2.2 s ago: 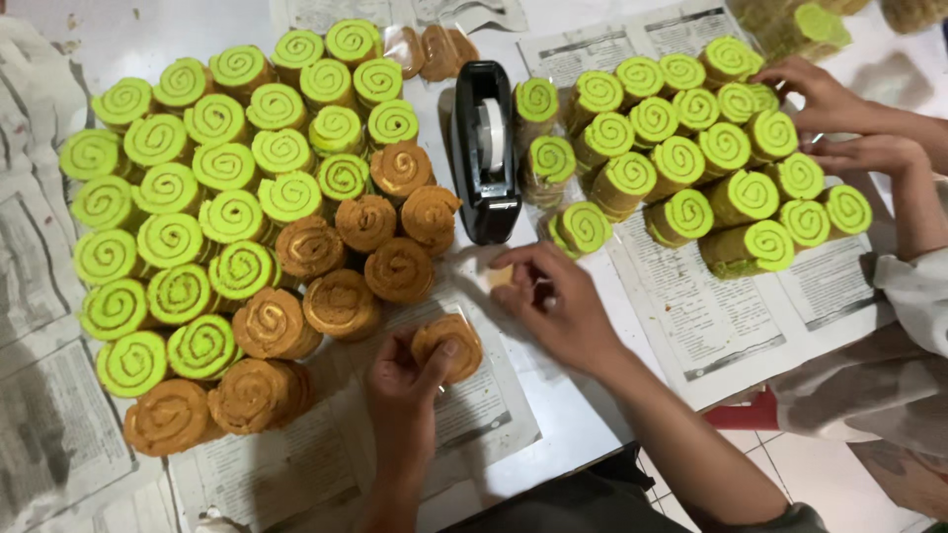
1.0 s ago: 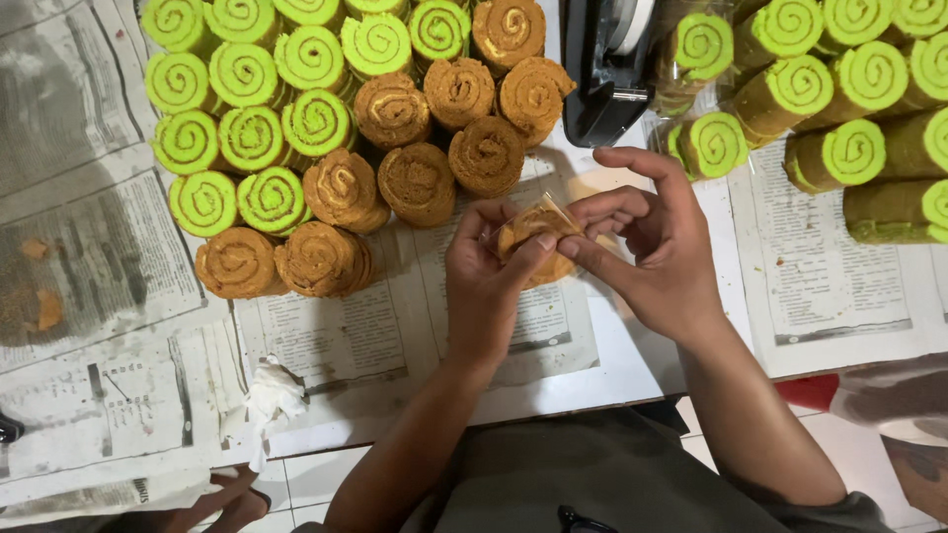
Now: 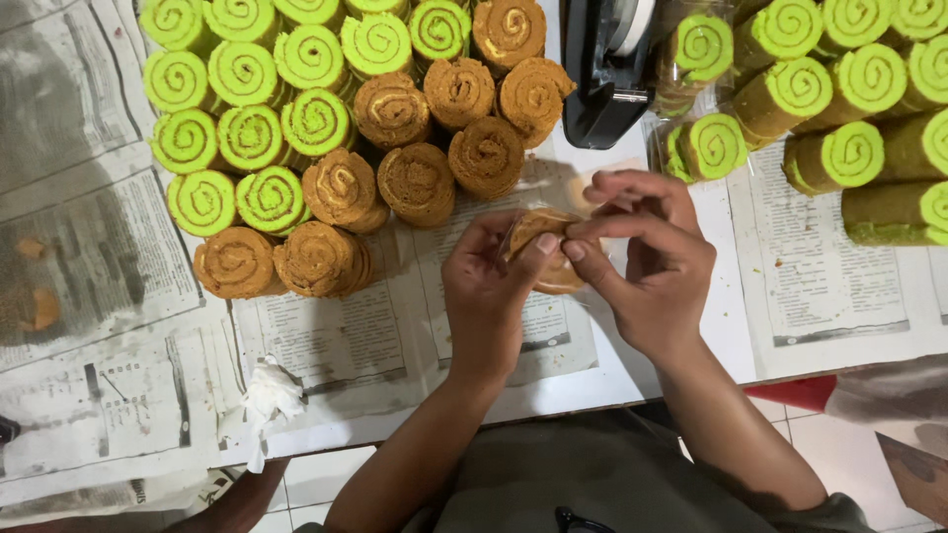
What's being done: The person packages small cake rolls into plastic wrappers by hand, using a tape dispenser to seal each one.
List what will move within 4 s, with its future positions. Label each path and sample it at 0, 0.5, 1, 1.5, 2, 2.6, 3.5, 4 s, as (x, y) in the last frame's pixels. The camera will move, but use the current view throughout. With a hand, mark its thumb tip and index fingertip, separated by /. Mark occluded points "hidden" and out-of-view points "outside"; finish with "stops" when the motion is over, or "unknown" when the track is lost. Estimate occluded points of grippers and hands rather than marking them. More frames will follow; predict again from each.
brown cake roll slice in clear wrapper: (539, 241) (545, 251) (550, 259) (552, 276) (569, 441) (599, 423) (563, 255) (550, 246)
left hand: (546, 239)/(536, 229) (559, 254)/(543, 232) (558, 259)/(539, 235) (574, 292)/(548, 251) (591, 433)/(600, 445) (586, 438)/(619, 417) (562, 272)/(532, 221) (540, 246)/(514, 227)
right hand: (569, 239)/(578, 231) (588, 252)/(593, 234) (635, 273)/(625, 191) (583, 278)/(583, 261) (592, 438)/(552, 341) (608, 445)/(543, 285) (578, 272)/(595, 209) (572, 250)/(589, 200)

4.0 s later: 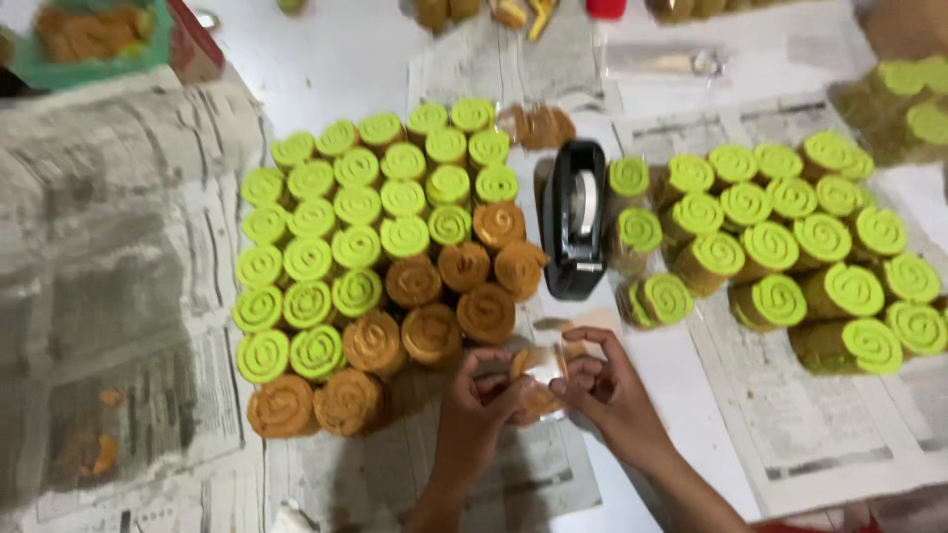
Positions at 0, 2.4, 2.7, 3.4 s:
brown cake roll slice in clear wrapper: (539, 379) (533, 122) (561, 110) (556, 113)
right hand: (557, 382)/(567, 341) (523, 131)/(555, 115) (551, 118)/(556, 111) (538, 118)/(582, 90)

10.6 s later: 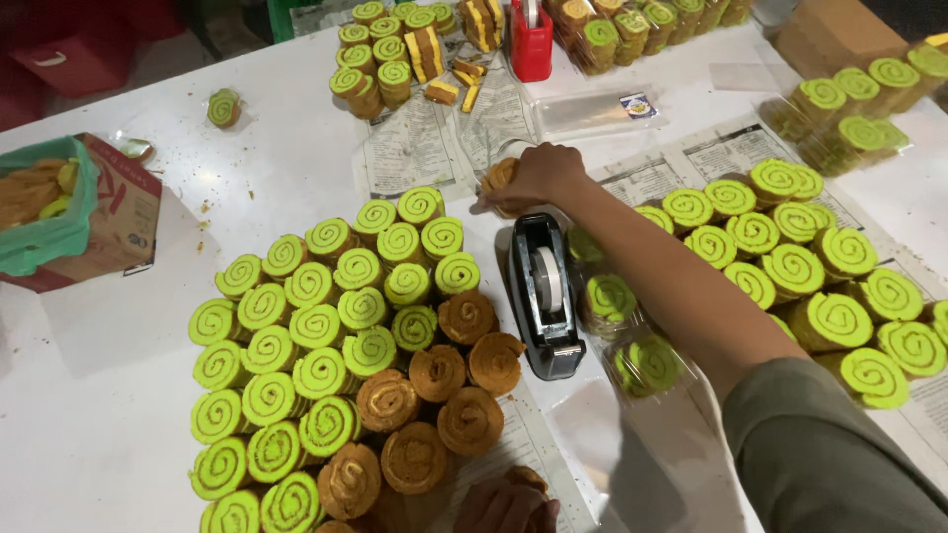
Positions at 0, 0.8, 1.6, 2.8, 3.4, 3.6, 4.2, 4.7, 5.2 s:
brown cake roll slice: (524, 480) (524, 480) (535, 483) (528, 484) outside outside (511, 472) (507, 468) (516, 473)
clear plastic wrapper: hidden hidden (589, 427) outside outside outside (484, 469) (477, 476) (492, 487)
right hand: (475, 206)/(531, 181) (489, 185)/(537, 184) (619, 456)/(603, 433) outside/(510, 462) outside/(508, 513) outside/(497, 522) outside/(531, 463) outside (528, 502)/(544, 492)

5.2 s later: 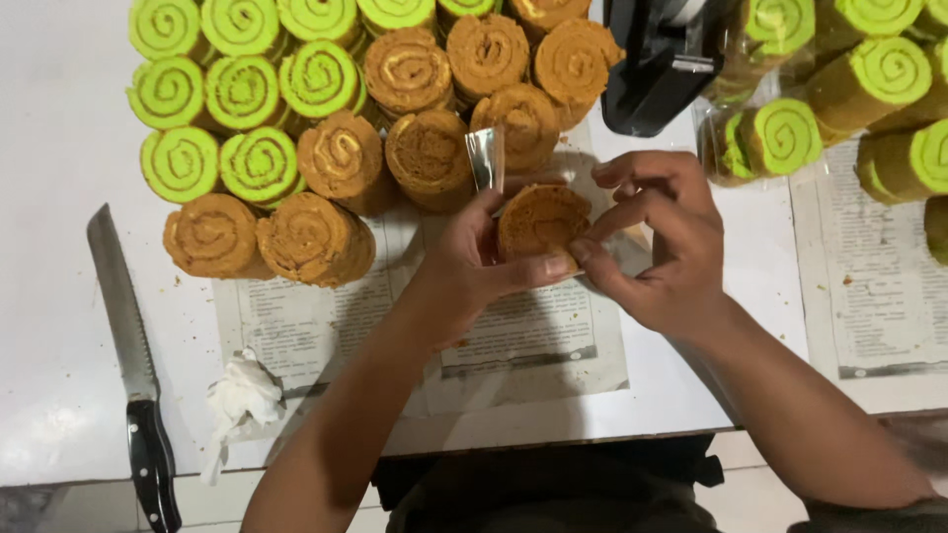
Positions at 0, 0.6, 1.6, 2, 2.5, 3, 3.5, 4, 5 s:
brown cake roll slice: (544, 230) (552, 239) (559, 252) (557, 255) (554, 255) (546, 236) (563, 217) (586, 227) (552, 226)
clear plastic wrapper: (526, 212) (542, 210) (550, 220) (550, 240) (554, 259) (551, 243) (569, 213) (586, 224) (557, 227)
left hand: (565, 258)/(560, 180) (558, 265)/(561, 194) (564, 259)/(577, 198) (564, 260)/(575, 209) (562, 259)/(572, 194) (554, 249)/(558, 179) (564, 246)/(552, 173) (577, 257)/(538, 164) (550, 238)/(533, 214)
right hand: (569, 241)/(593, 237) (580, 250)/(572, 191) (577, 250)/(565, 211) (580, 239)/(565, 211) (587, 244)/(615, 219) (593, 247)/(574, 236) (580, 234)/(632, 173) (591, 230)/(607, 216) (684, 139)/(693, 132)

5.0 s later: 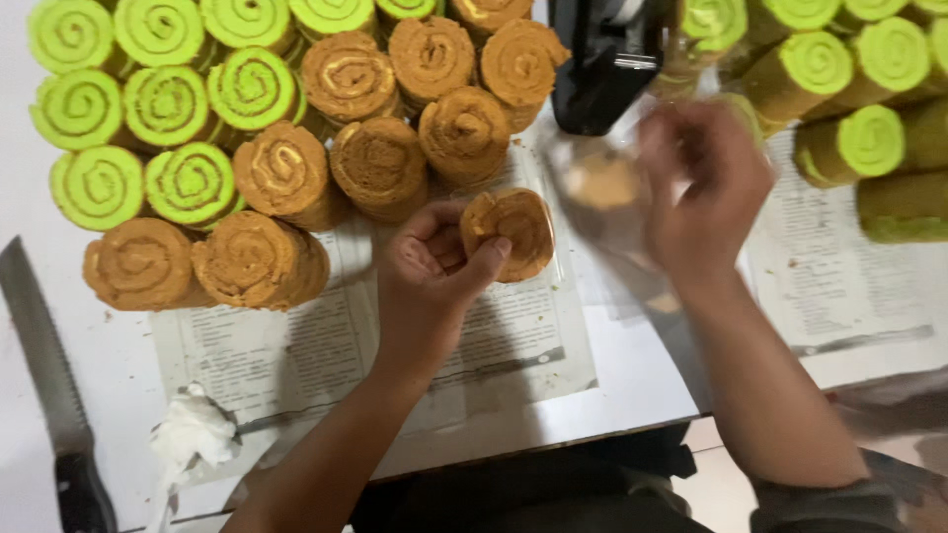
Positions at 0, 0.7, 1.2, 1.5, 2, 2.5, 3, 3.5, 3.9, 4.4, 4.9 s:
brown cake roll slice: (507, 234) (516, 242) (498, 225) (490, 215) (498, 225) (496, 228) stops
clear plastic wrapper: (512, 234) (521, 240) (503, 221) (493, 208) (501, 217) (499, 219) (498, 221) stops
left hand: (506, 245)/(487, 222) (514, 254)/(499, 227) (499, 235)/(479, 209) (488, 230)/(469, 206) (502, 242)/(478, 221) (493, 225)/(486, 208) (496, 230)/(482, 213) (498, 231)/(486, 213) (495, 230)/(483, 209) (496, 231)/(477, 216) (490, 231)/(466, 230)
right hand: (629, 140)/(636, 133) (655, 63)/(649, 98) (581, 158)/(597, 111) (536, 209)/(587, 115) (530, 234)/(586, 146) (521, 241)/(579, 139) (518, 243)/(575, 138) (520, 249)/(576, 148) (517, 242)/(573, 164) (534, 234)/(579, 165) (535, 217)/(536, 209)

